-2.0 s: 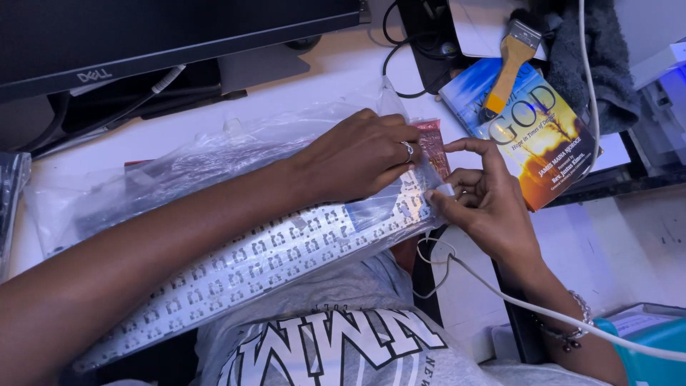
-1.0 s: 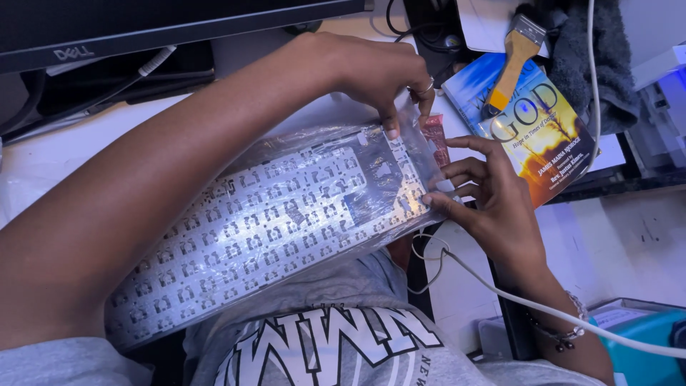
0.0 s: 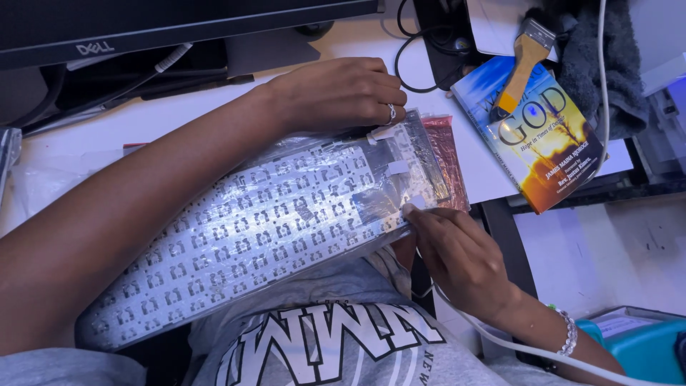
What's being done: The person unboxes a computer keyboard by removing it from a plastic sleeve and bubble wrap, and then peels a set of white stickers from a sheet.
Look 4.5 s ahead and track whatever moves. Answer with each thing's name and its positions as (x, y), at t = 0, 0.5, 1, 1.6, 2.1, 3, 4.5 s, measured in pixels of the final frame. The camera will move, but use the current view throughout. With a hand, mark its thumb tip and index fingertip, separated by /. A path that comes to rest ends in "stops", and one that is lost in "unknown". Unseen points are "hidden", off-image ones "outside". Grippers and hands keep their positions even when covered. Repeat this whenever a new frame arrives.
white sticker sheet: (499, 21) (499, 21) (499, 21) (499, 21) (499, 21) (504, 2) (402, 96)
left hand: (389, 118)/(388, 117) (372, 98)/(365, 101) (352, 62)/(386, 49) (399, 205)/(417, 202) (400, 214)/(400, 211) (393, 202)/(407, 205) (379, 87)/(376, 64)
right hand: (420, 230)/(413, 207) (418, 232)/(412, 210) (402, 250)/(392, 231) (397, 236)/(393, 238) (423, 213)/(422, 205) (501, 31)/(501, 33) (529, 69)/(489, 68)

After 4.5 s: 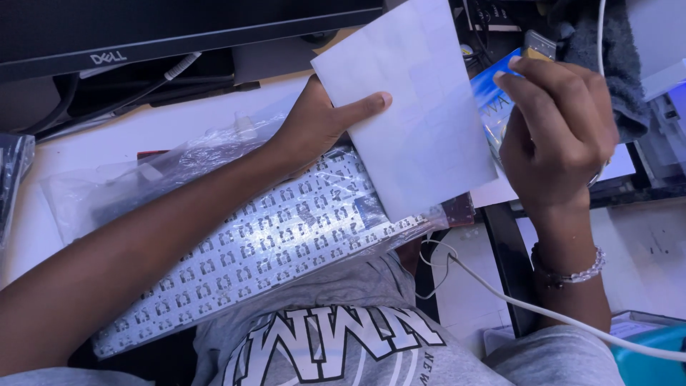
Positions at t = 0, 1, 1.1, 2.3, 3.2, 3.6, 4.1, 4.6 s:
white sticker sheet: (407, 107) (366, 54) (366, 55) (385, 53) stops
left hand: (385, 99)/(381, 75) (381, 98)/(380, 72) (381, 98)/(380, 70) (353, 65)/(345, 40) (356, 68)/(350, 48) (360, 71)/(356, 55) (359, 67)/(353, 44) (364, 71)/(361, 47)
right hand: (534, 81)/(494, 80) (400, 82)/(407, 60) (403, 80)/(408, 60) (379, 147)/(383, 139) (389, 146)/(376, 146) (408, 144)/(376, 148) (393, 144)/(385, 147) (432, 103)/(416, 100)

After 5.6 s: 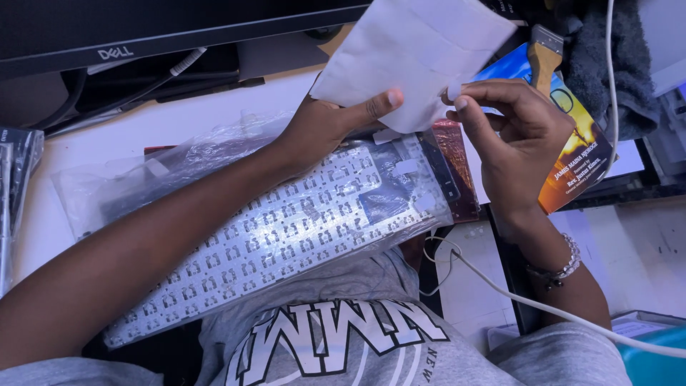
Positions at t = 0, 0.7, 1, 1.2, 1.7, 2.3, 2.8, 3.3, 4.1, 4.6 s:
small white sticker: (453, 93) (399, 167) (397, 168) (396, 169) (397, 171) (394, 170) (402, 168) stops
left hand: (395, 102)/(397, 75) (371, 68)/(375, 58) (372, 69)/(377, 57) (373, 70)/(376, 57) (376, 73)/(379, 61) (377, 73)/(379, 59) (380, 80)/(385, 58) (345, 55)/(384, 45) (368, 109)/(374, 68) (371, 115)/(380, 82)
right hand: (460, 92)/(464, 96) (409, 174)/(407, 163) (409, 174)/(409, 165) (408, 176)/(405, 166) (425, 178)/(407, 174) (414, 203)/(397, 169) (433, 113)/(437, 100) (435, 108)/(451, 78) (440, 110)/(427, 90) (441, 115)/(421, 96)

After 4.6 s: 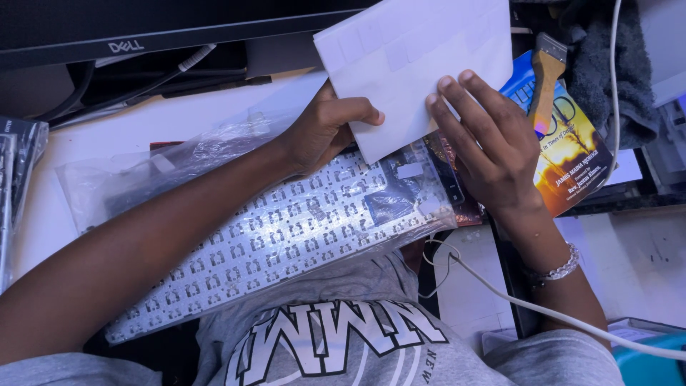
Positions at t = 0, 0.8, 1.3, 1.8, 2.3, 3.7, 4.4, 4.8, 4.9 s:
white sticker sheet: (418, 66) (413, 69) (417, 65) (416, 63) (417, 66) (404, 59) (390, 54) stops
small white sticker: hidden hidden hidden hidden hidden (418, 153) (425, 205) stops
left hand: (381, 116)/(390, 84) (396, 122)/(405, 93) (395, 121)/(407, 88) (393, 119)/(405, 89) (397, 124)/(406, 93) (394, 106)/(397, 94) (388, 92)/(386, 67) stops
right hand: (451, 119)/(431, 100) (443, 122)/(424, 101) (432, 123)/(422, 100) (437, 120)/(418, 99) (430, 131)/(427, 103) (431, 171)/(423, 163) (456, 220)/(432, 209) stops

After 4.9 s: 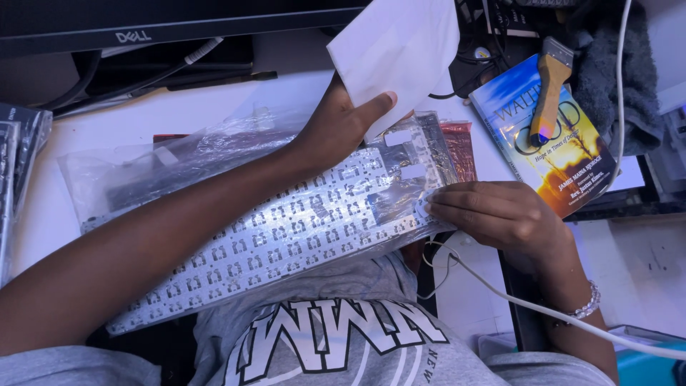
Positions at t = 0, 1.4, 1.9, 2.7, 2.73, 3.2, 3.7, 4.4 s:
white sticker sheet: (397, 51) (405, 55) (407, 56) stops
left hand: (394, 94)/(393, 69) (399, 99)/(401, 73) (400, 101)/(400, 77) stops
right hand: (456, 221)/(434, 211) (458, 208)/(431, 211) (460, 209)/(432, 214) (474, 202)/(421, 216) (479, 204)/(422, 216) (475, 205)/(414, 213) (460, 202)/(414, 214) (462, 202)/(413, 214)

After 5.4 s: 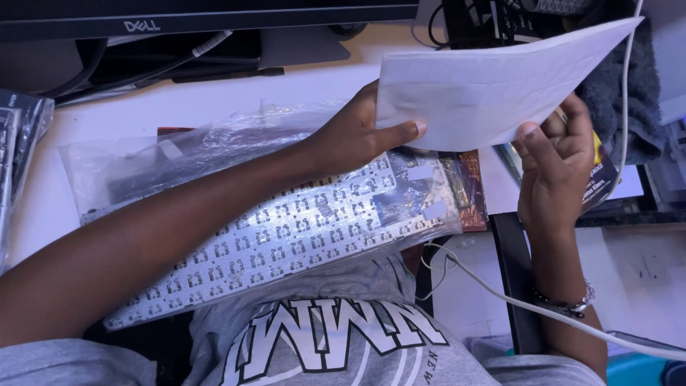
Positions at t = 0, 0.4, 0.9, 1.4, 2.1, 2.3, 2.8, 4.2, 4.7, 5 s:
white sticker sheet: (488, 94) (480, 94) (484, 103) (484, 105) (482, 106) (481, 106) (480, 105) (474, 105) stops
left hand: (422, 128)/(430, 92) (423, 126)/(426, 81) (414, 129)/(423, 75) (413, 129)/(423, 76) (411, 129)/(422, 79) stops
right hand: (526, 127)/(554, 93) (530, 141)/(533, 118) (518, 153)/(527, 135) (515, 154)/(519, 136) (511, 153)/(516, 135) (510, 154)/(516, 136) (508, 153)/(514, 134) (500, 151)/(513, 127) (498, 150)/(504, 131) (496, 149)/(500, 134)

